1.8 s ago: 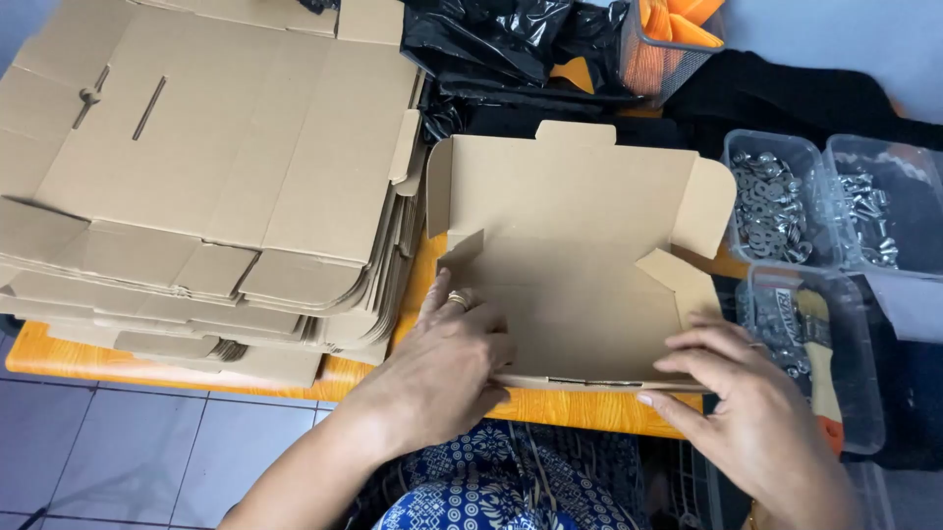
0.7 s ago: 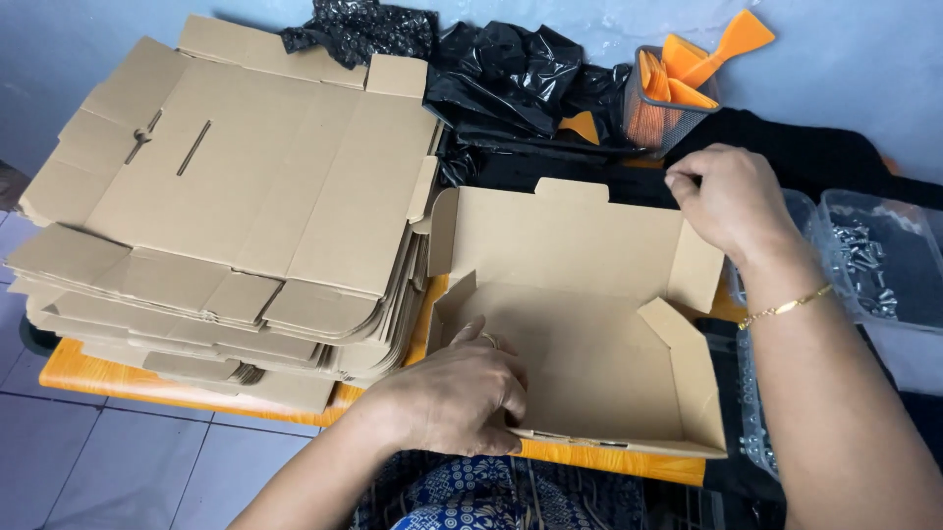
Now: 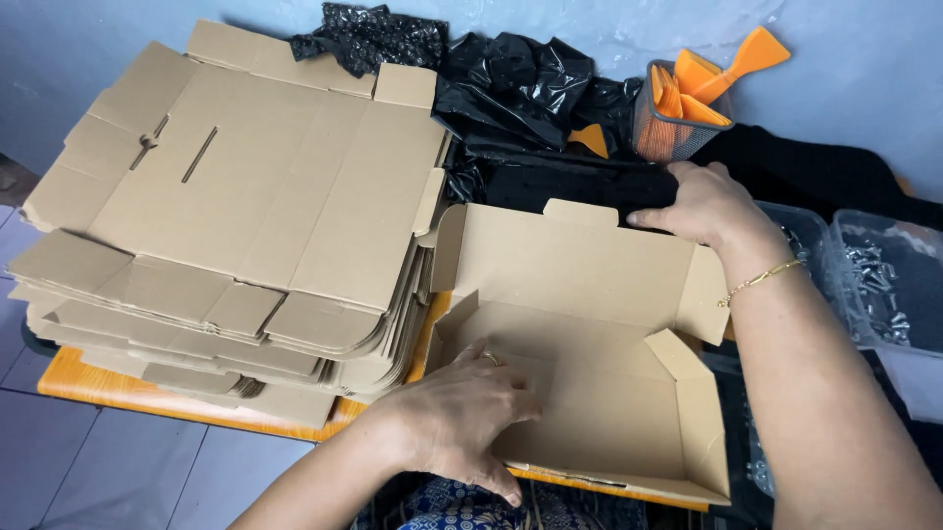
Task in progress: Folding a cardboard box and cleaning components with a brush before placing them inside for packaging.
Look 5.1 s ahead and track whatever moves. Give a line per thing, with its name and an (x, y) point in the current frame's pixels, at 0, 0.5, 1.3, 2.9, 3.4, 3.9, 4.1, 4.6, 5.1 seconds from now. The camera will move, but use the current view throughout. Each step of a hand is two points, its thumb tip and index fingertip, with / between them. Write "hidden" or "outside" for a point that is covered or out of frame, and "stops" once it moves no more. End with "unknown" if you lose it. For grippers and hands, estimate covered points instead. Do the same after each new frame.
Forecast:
open cardboard mailer box: (578, 344) (581, 341) (586, 344) (594, 307) (613, 317) (573, 222) (577, 234) (585, 198) (585, 198)
black slotted plate with N cutout: (578, 184) (580, 185) (644, 172) hidden (812, 466) (714, 463) (675, 453) (622, 418) (595, 383)
paintbrush with orange-tipped handle: (869, 500) (869, 500) (869, 500) (869, 500) (869, 500) (869, 500) (869, 500) (869, 500) (906, 488)
left hand: (512, 508)/(529, 430) (518, 496)/(536, 421) (519, 476)/(532, 407) (567, 427)/(559, 368) (536, 428)/(545, 438) (519, 330)/(532, 296) (533, 350)/(541, 288) (542, 324)/(507, 342) (526, 342)/(522, 320)
right hand: (629, 217)/(662, 169) (640, 211)/(665, 171) (723, 171)/(749, 147) unknown

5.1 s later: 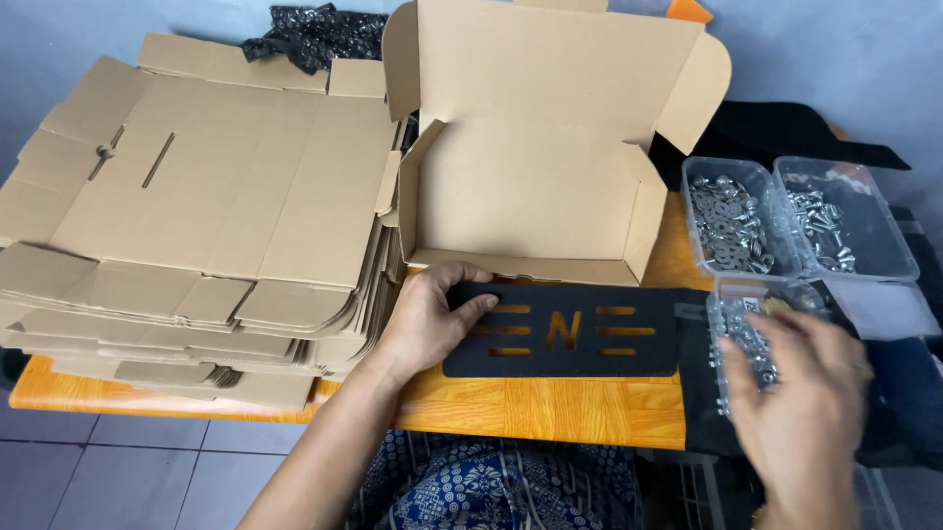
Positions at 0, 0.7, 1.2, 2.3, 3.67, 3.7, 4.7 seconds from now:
black slotted plate with N cutout: (563, 331) (570, 330) (570, 330) (558, 314) (566, 305) (566, 303) (558, 303)
paintbrush with orange-tipped handle: (850, 386) (882, 380) (659, 398) (517, 392) (631, 309) (605, 310) (482, 303)
left hand: (495, 301)/(489, 282) (499, 289)/(494, 281) (496, 284)/(492, 275) (488, 281)/(484, 278) (482, 273)/(488, 277) (481, 273)/(487, 278) (450, 261)/(491, 274)
right hand: (722, 350)/(750, 320) (894, 417)/(905, 382) (681, 408)/(692, 380) (578, 424)/(585, 392) (674, 358)/(683, 341) (644, 367)/(653, 347) (569, 367)/(573, 344)

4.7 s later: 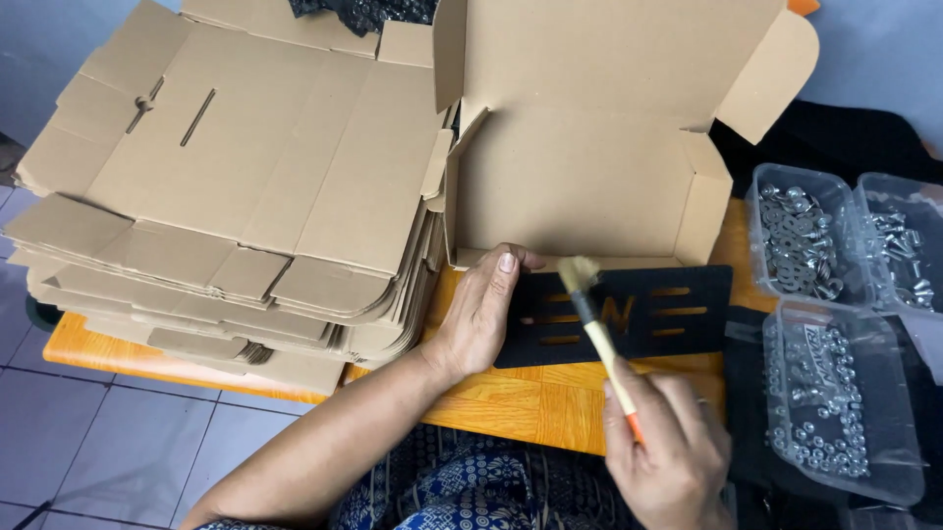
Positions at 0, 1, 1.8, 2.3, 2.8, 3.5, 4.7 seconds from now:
paintbrush with orange-tipped handle: (603, 347) (756, 370) (721, 379) (706, 344) (681, 327) (528, 381) (769, 390)
left hand: (504, 257)/(541, 272) (531, 282)/(540, 267) (525, 275)/(535, 264) (526, 272)/(538, 264) (525, 262)/(542, 262) (524, 262)/(537, 263) (525, 286)/(533, 261)
right hand: (619, 383)/(627, 359) (753, 403)/(768, 380) (732, 415)/(739, 397) (711, 383)/(719, 366) (687, 365)/(695, 351) (561, 412)/(567, 384) (760, 422)/(774, 408)

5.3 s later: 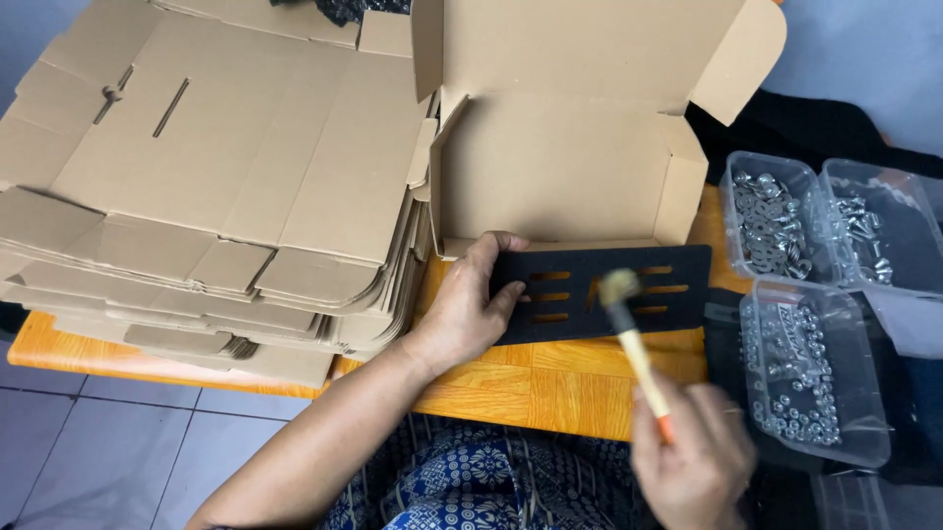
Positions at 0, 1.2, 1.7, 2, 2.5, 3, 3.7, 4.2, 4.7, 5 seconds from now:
open cardboard mailer box: (569, 119) (569, 119) (569, 119) (569, 119) (569, 119) (569, 119) (569, 119) (569, 119) (569, 119) (569, 175)
black slotted plate with N cutout: (600, 294) (632, 349) (635, 345) (628, 327) (604, 294) (600, 292) (593, 296) (602, 301) (618, 327) (693, 286)
paintbrush with orange-tipped handle: (637, 353) (660, 399) (674, 396) (794, 373) (730, 354) (741, 360) (881, 381) (852, 393) (899, 453) (899, 453)
left hand: (520, 283)/(523, 248) (507, 354)/(549, 349) (510, 353)/(562, 336) (548, 316)/(555, 307) (527, 283)/(519, 289) (522, 279)/(511, 287) (516, 277)/(509, 280) (506, 261)/(501, 257) (511, 273)/(509, 255) (537, 293)/(505, 231)
right hand: (648, 392)/(656, 374) (654, 431)/(662, 407) (678, 430)/(681, 405) (797, 414)/(808, 390) (735, 383)/(744, 374) (749, 381)/(762, 374) (893, 417)/(904, 407) (865, 398)/(894, 383) (753, 357)/(759, 328) (835, 359)/(852, 347)

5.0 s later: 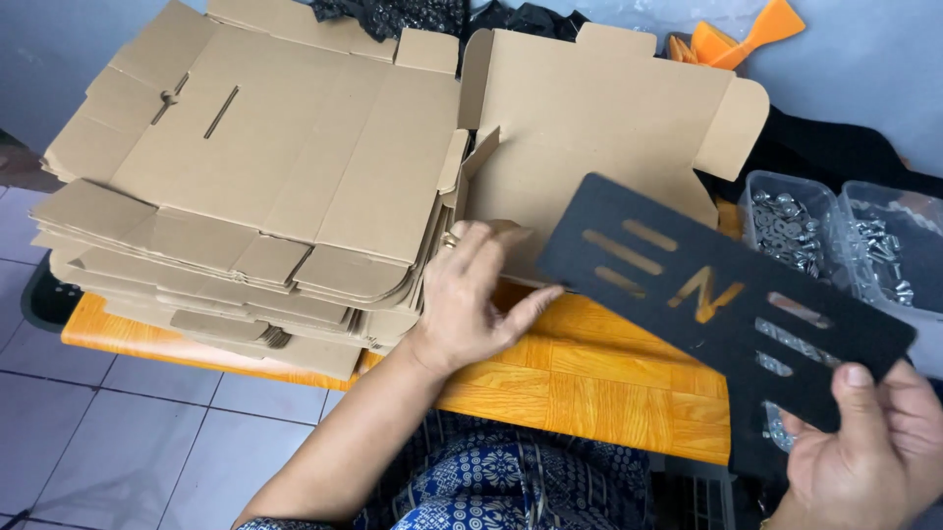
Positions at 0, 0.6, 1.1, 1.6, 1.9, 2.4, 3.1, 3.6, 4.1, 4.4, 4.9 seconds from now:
open cardboard mailer box: (597, 174) (612, 250) (601, 273) (590, 279) (588, 277) (583, 276) (588, 275) (583, 277) (580, 279) (582, 277) (594, 277)
black slotted plate with N cutout: (707, 294) (742, 295) (634, 313) (590, 318) (576, 319) (581, 340) (579, 338) (576, 339) (569, 338) (563, 337) (577, 336)
left hand: (557, 292)/(528, 232) (540, 346)/(547, 355) (569, 333)/(553, 269) (548, 371)/(561, 265) (544, 371)/(535, 286) (595, 366)/(543, 319) (530, 333)/(516, 292) (523, 369)/(513, 311) (532, 364)/(521, 286) (519, 330)/(516, 274) (643, 370)/(626, 281)
right hand: (848, 368)/(866, 357) (904, 382)/(902, 391) (762, 332)/(790, 288) (714, 329)/(725, 310) (702, 334)/(726, 290) (724, 324)/(720, 310) (736, 326)/(731, 316) (711, 343)/(715, 326) (696, 355)/(725, 318) (724, 367)/(744, 325) (776, 260)/(795, 227)

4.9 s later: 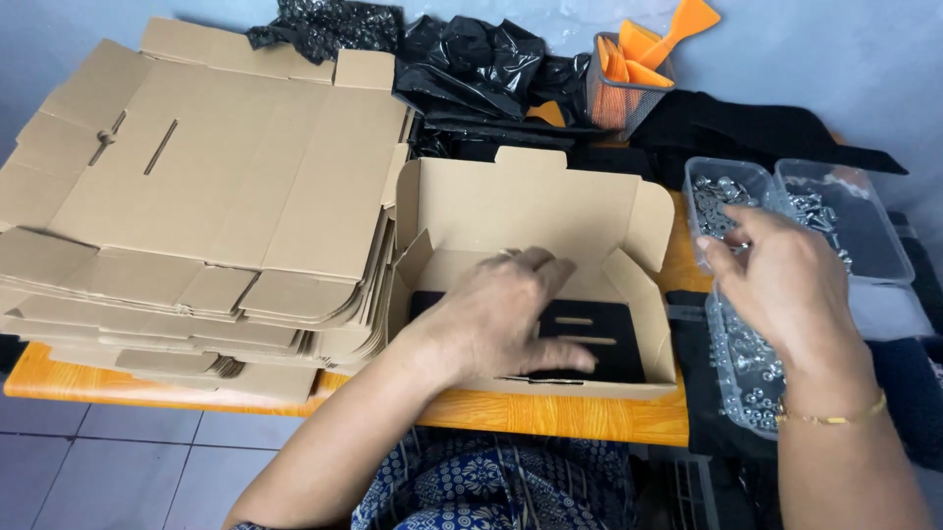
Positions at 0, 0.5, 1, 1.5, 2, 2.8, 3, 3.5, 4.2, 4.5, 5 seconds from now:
open cardboard mailer box: (533, 277) (534, 259) (535, 252) (530, 205) (543, 157) (531, 173) stops
black slotted plate with N cutout: (523, 336) (526, 320) (529, 318) (524, 274) (523, 220) (523, 242) stops
left hand: (583, 362)/(565, 277) (514, 369)/(537, 340) (518, 362)/(546, 362) (527, 321)/(542, 317) (524, 266)/(532, 235) (606, 315)/(558, 255) (611, 293)/(560, 256) (608, 303)/(564, 261) (604, 305)/(568, 261) (600, 308)/(567, 262) (596, 311)/(565, 263)
right hand: (708, 243)/(725, 210) (694, 155)/(707, 129) (689, 160)/(692, 133) (700, 122)/(699, 118) (698, 143)/(713, 131) (682, 147)/(694, 125) (680, 143)/(695, 122) (686, 143)/(691, 123) (694, 138)/(704, 113) (708, 145)/(695, 130) (689, 137)/(699, 115)

